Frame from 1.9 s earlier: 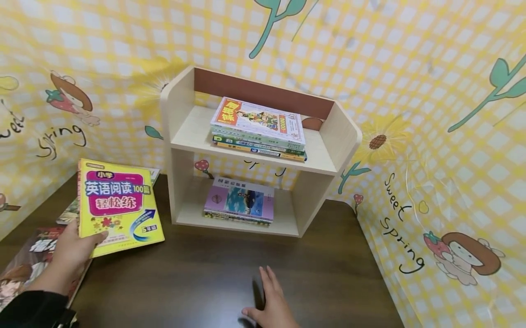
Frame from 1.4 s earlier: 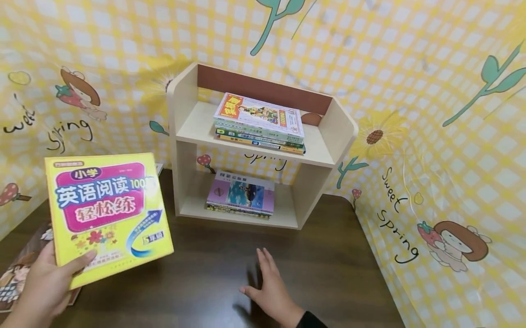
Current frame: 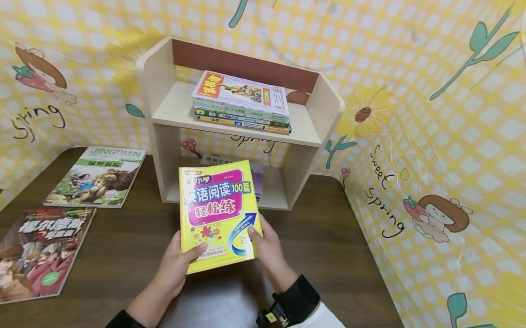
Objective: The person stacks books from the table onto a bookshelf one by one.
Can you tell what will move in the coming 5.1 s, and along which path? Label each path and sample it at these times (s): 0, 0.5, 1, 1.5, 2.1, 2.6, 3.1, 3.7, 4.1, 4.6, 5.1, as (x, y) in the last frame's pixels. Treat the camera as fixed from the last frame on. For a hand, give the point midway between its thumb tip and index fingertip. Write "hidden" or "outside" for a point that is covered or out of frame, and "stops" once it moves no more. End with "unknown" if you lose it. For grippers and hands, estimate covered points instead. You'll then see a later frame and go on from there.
yellow English reading workbook: (219, 215) (228, 225) (224, 244) (227, 253) (230, 251) (226, 238) (225, 215) (222, 203) (223, 202) (224, 204) (225, 198)
left hand: (194, 233) (178, 224) (164, 222) (173, 236) (182, 240) (179, 232) (180, 220) (181, 212) (184, 209) (189, 208) (193, 204)
right hand: (243, 217) (253, 219) (253, 231) (253, 231) (253, 228) (258, 209) (259, 202) (253, 210) (247, 212) stops

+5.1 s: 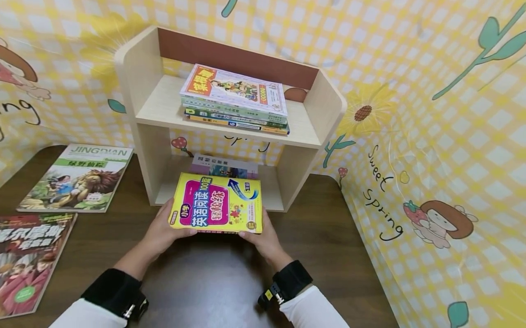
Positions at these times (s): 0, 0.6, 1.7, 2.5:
yellow English reading workbook: (218, 201) (221, 185) (224, 171) (224, 167)
left hand: (184, 209) (192, 191) (196, 177) (195, 172)
right hand: (239, 214) (240, 200) (240, 186) (241, 182)

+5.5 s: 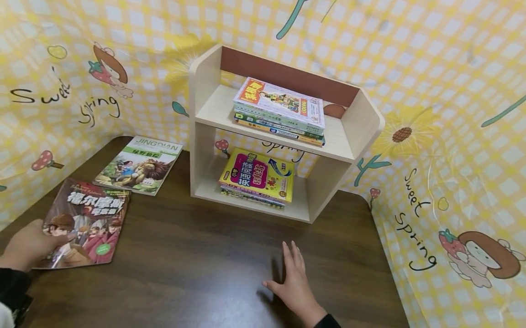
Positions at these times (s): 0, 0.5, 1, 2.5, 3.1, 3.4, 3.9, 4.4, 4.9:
dark red Sherlock Holmes book: hidden (110, 224) (187, 222) (243, 239) (251, 245) (252, 244) (252, 241) (251, 234) (252, 213)
right hand: (267, 259) (267, 255) (258, 237) (263, 242) (275, 241) (276, 238) (278, 232) (281, 219) (286, 212)

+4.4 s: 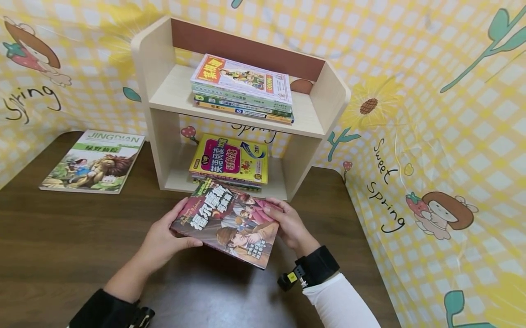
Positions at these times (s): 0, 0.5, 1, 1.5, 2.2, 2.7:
dark red Sherlock Holmes book: (227, 221) (225, 201) (225, 175) (233, 142) (246, 100) (248, 87)
left hand: (189, 216) (185, 205) (181, 185) (186, 151) (202, 101) (209, 88)
right hand: (257, 202) (262, 195) (260, 190) (271, 163) (279, 115) (277, 101)

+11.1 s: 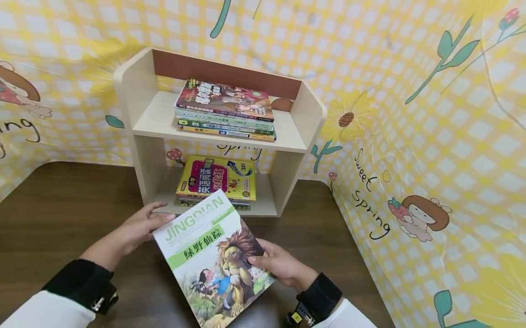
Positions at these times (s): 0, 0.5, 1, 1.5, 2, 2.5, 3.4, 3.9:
white and green book with lion cover: (214, 258) (216, 264) (218, 257) (219, 238) (219, 219) (222, 221) (232, 208) (229, 163)
left hand: (165, 211) (179, 240) (178, 236) (172, 232) (172, 226) (176, 223) (173, 221) (170, 172)
right hand: (236, 249) (240, 253) (246, 241) (264, 212) (262, 223) (259, 236) (279, 226) (282, 184)

